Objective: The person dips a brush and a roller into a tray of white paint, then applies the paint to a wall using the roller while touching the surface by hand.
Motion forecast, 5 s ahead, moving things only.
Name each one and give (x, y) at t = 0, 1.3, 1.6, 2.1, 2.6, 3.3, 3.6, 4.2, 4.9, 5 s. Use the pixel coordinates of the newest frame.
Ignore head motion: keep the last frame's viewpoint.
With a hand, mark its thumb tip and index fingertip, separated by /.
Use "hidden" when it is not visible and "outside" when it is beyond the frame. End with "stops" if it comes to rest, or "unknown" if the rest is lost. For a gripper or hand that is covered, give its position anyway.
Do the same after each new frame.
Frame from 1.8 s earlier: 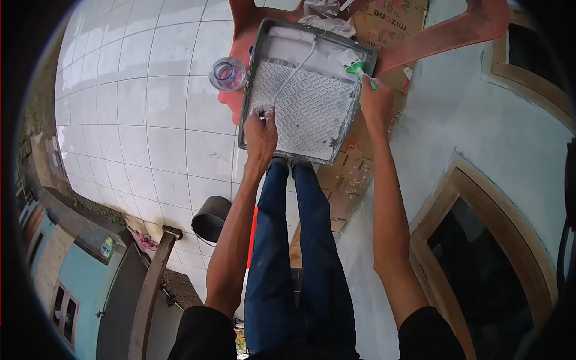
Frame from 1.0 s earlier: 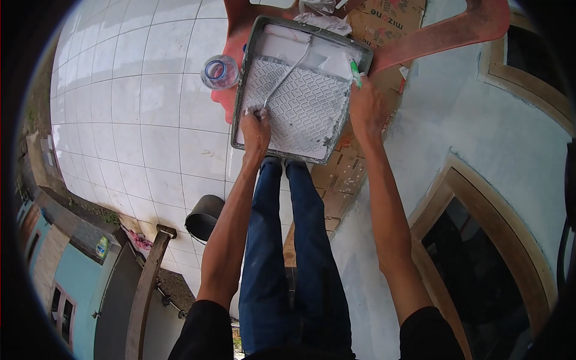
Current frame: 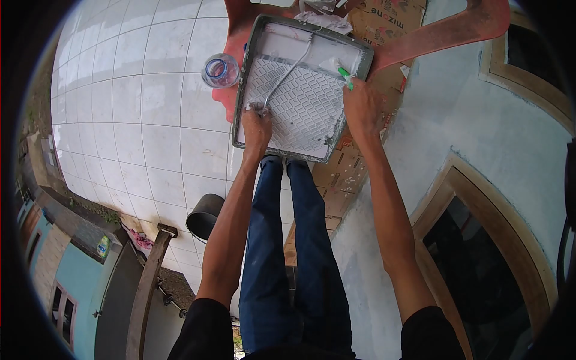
green-handled paintbrush: (345, 74) (319, 68) (293, 58) (355, 75) (328, 71) (320, 57) (361, 75) (332, 73) (344, 67) (354, 75)
right hand: (348, 87)/(352, 86) (330, 74)/(332, 75) (306, 67)/(307, 73) (365, 82)/(369, 86) (332, 88)/(339, 81) (329, 64)/(333, 72) (368, 85)/(373, 88) (336, 87)/(342, 84) (353, 77)/(353, 83) (365, 85)/(366, 89)

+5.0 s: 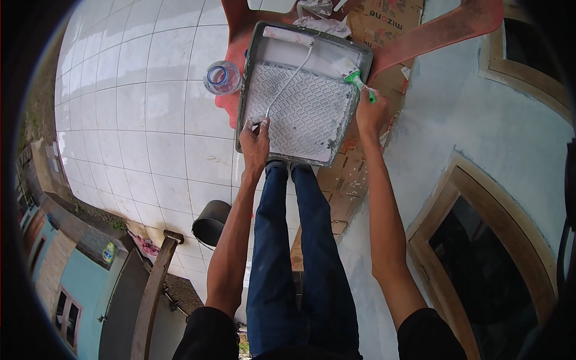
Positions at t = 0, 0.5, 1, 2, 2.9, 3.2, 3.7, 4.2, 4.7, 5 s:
long paint roller with orange handle: (273, 103) (275, 108) (274, 100) (273, 102) (271, 113) (271, 113) (285, 127) (294, 119) (293, 123) (283, 123)
green-handled paintbrush: (354, 78) (339, 75) (309, 60) (324, 73) (345, 75) (344, 73) (347, 80) (349, 86) (350, 85) (358, 83)
left hand: (266, 121)/(266, 122) (268, 125)/(267, 128) (266, 118)/(267, 123) (265, 120)/(265, 122) (263, 130)/(262, 132) (263, 129)/(262, 131) (274, 140)/(272, 144) (284, 130)/(281, 134) (283, 136)/(279, 141) (274, 137)/(272, 140)
right hand: (366, 87)/(367, 92) (340, 91)/(345, 88) (315, 69)/(321, 73) (337, 79)/(340, 86) (354, 84)/(360, 88) (352, 86)/(356, 88) (354, 89)/(354, 90) (358, 99)/(356, 99) (359, 101)/(352, 99) (366, 102)/(359, 100)

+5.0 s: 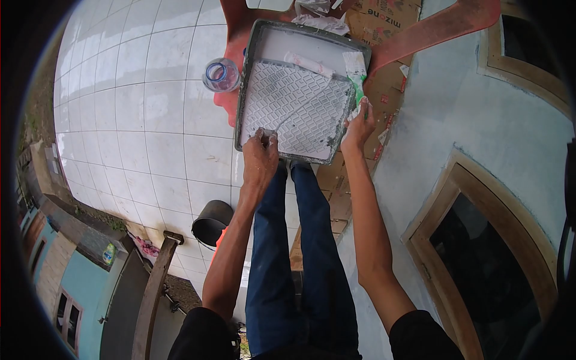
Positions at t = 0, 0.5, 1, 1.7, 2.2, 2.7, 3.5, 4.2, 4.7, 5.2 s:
long paint roller with orange handle: (283, 121) (285, 121) (287, 114) (272, 113) (272, 110) (271, 112) (271, 111) (268, 114) (264, 117) (274, 128)
green-handled paintbrush: (357, 80) (349, 79) (341, 85) (343, 66) (328, 74) (353, 67) (352, 76) (338, 76) (333, 80) (320, 50)
left hand: (274, 135)/(271, 137) (276, 136)/(267, 132) (279, 127)/(275, 128) (263, 128)/(260, 132) (264, 126)/(261, 128) (264, 128)/(260, 130) (263, 128)/(259, 130) (261, 132)/(258, 136) (256, 134)/(253, 137) (264, 143)/(262, 146)
right hand: (365, 99)/(358, 97) (357, 99)/(353, 98) (349, 102)/(347, 103) (343, 90)/(348, 79) (330, 89)/(332, 78) (359, 84)/(364, 77) (357, 88)/(364, 85) (343, 91)/(349, 86) (336, 92)/(345, 84) (336, 50)/(339, 51)

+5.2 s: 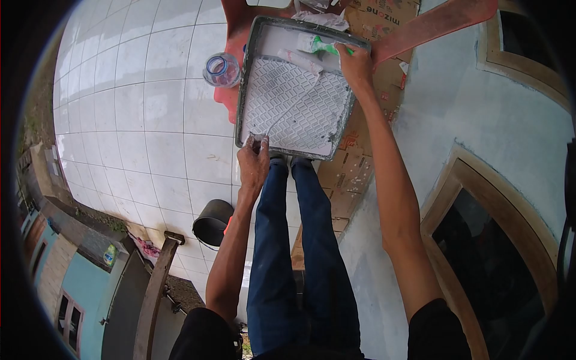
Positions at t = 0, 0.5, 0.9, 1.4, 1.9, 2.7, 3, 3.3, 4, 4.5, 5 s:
long paint roller with orange handle: (275, 123) (274, 124) (273, 122) (274, 121) (273, 125) (271, 121) (270, 120) (270, 122) (268, 128) (264, 136) (265, 133)
green-handled paintbrush: (320, 45) (323, 50) (321, 43) (338, 53) (289, 42) (350, 59) (328, 70) (328, 51) (343, 56) (285, 48) (332, 54)
left hand: (265, 138)/(262, 142) (266, 139)/(263, 143) (265, 137)/(261, 142) (266, 136)/(263, 141) (265, 139)/(262, 143) (262, 135)/(260, 139) (262, 136)/(260, 141) (261, 138)/(259, 142) (258, 145)/(256, 148) (256, 151)/(255, 155) (257, 150)/(255, 152)
right hand: (336, 45)/(339, 46) (340, 53)/(348, 59) (342, 46)/(345, 55) (357, 59)/(360, 66) (309, 40)/(315, 51) (352, 76)/(357, 71) (336, 86)/(338, 75) (337, 68)/(343, 59) (348, 73)/(354, 65) (304, 58)/(305, 48) (350, 59)/(357, 63)

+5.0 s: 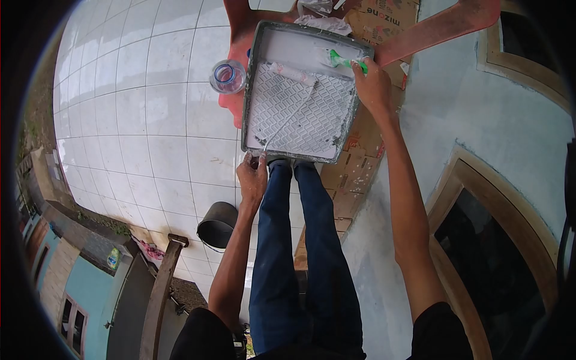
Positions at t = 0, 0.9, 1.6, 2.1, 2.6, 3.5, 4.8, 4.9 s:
long paint roller with orange handle: (271, 138) (271, 137) (272, 138) (272, 136) (272, 134) (271, 133) (280, 117) (281, 114)
green-handled paintbrush: (337, 59) (349, 65) (307, 52) (296, 55) (352, 65) (352, 68) (345, 85) (346, 86)
left hand: (263, 155)/(261, 156) (263, 153)/(262, 154) (263, 154)/(261, 155) (265, 151)/(261, 156) (262, 150)/(261, 153) (262, 149)/(261, 151) (272, 134)/(269, 137) (275, 129)/(271, 132)
right hand: (354, 65)/(361, 68) (363, 69)/(371, 77) (310, 55)/(315, 62) (314, 58)/(320, 63) (364, 70)/(369, 77) (367, 77)/(369, 84) (349, 101)/(345, 111) (352, 105)/(354, 116)

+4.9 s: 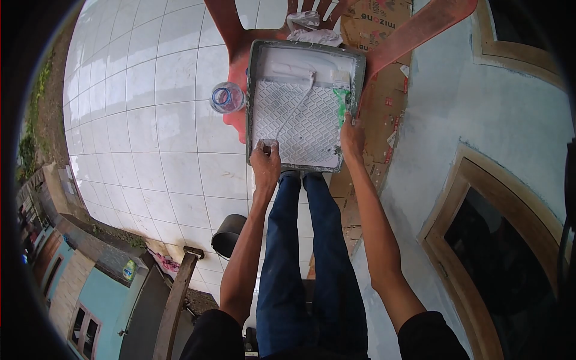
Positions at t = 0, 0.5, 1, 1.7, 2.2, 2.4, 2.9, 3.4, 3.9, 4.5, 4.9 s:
long paint roller with orange handle: (281, 128) (287, 125) (293, 122) (284, 128) (284, 130) (288, 130) (292, 140) (282, 147) (279, 143) (303, 144) (310, 172)
left hand: (275, 143)/(273, 146) (283, 138)/(281, 143) (290, 134)/(288, 140) (284, 141)/(280, 144) (261, 138)/(246, 136) (255, 140)/(247, 135) (247, 137)/(245, 134) (248, 137)/(243, 134) (249, 137)/(243, 133) stops
right hand: (348, 114)/(352, 124) (299, 183)/(301, 192) (277, 229)/(287, 221) (267, 231)/(273, 235) (272, 229)/(271, 236) (277, 230)/(275, 234) (284, 239)/(284, 242) (276, 246)/(277, 247) (272, 241)/(272, 244) (287, 238)/(285, 241) (301, 271)/(295, 276)

